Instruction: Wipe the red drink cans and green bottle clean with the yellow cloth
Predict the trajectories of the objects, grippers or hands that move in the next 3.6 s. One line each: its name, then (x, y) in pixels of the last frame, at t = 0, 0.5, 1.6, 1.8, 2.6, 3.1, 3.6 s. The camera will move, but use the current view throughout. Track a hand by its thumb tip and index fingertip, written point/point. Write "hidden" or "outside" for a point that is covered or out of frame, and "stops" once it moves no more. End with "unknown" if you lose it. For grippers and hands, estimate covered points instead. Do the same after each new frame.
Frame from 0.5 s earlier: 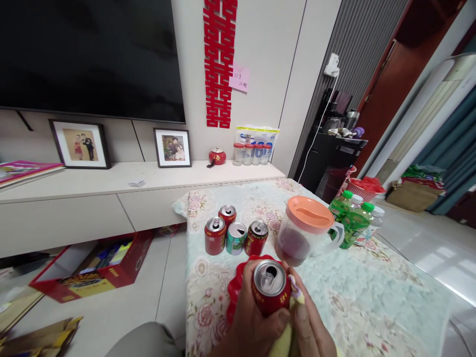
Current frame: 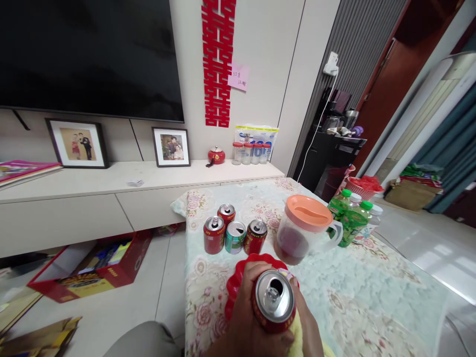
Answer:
red drink can: (274, 301) (259, 284) (266, 276) (267, 274) (259, 273) (263, 274) (266, 272)
left hand: (290, 319)/(271, 272) (280, 300)/(255, 260) unknown

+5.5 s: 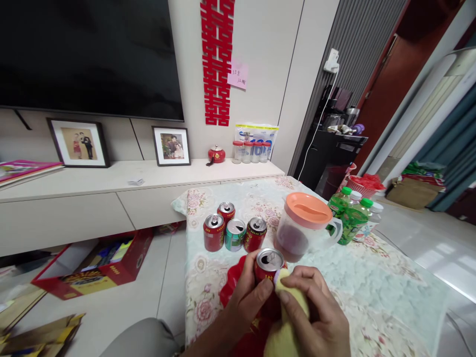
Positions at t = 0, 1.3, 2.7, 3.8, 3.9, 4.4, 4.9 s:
red drink can: (269, 273) (258, 268) (262, 268) (377, 265) (380, 258) (382, 239) (378, 241)
yellow cloth: (286, 325) (277, 334) (286, 355) stops
left hand: (269, 276)/(272, 257) (264, 283)/(257, 246) (276, 281)/(254, 241) (280, 293)/(276, 265) (280, 291)/(277, 265) (278, 292)/(277, 267) (277, 290)/(273, 264)
right hand: (285, 288)/(282, 285) (280, 301)/(279, 302) (283, 295)/(286, 263) (373, 257)/(384, 250) (382, 247)/(387, 244) (382, 230)/(387, 227) (389, 247)/(394, 243)

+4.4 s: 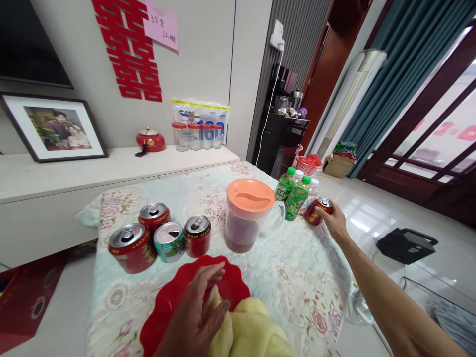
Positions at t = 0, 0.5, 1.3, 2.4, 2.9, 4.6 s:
yellow cloth: (249, 332) (249, 332) (274, 343) outside stops
red drink can with dark rim: (197, 236) (197, 236) (197, 236) (207, 284) (213, 291) (205, 283)
left hand: (222, 298)/(222, 268) (222, 296)/(219, 266) outside (173, 289)/(185, 288) (201, 309)/(197, 247) (204, 307)/(200, 260)
right hand: (319, 202)/(322, 199) (324, 215)/(327, 211) (229, 275)/(219, 258) (212, 284)/(201, 245) (228, 337)/(214, 305) (275, 210)/(280, 220)

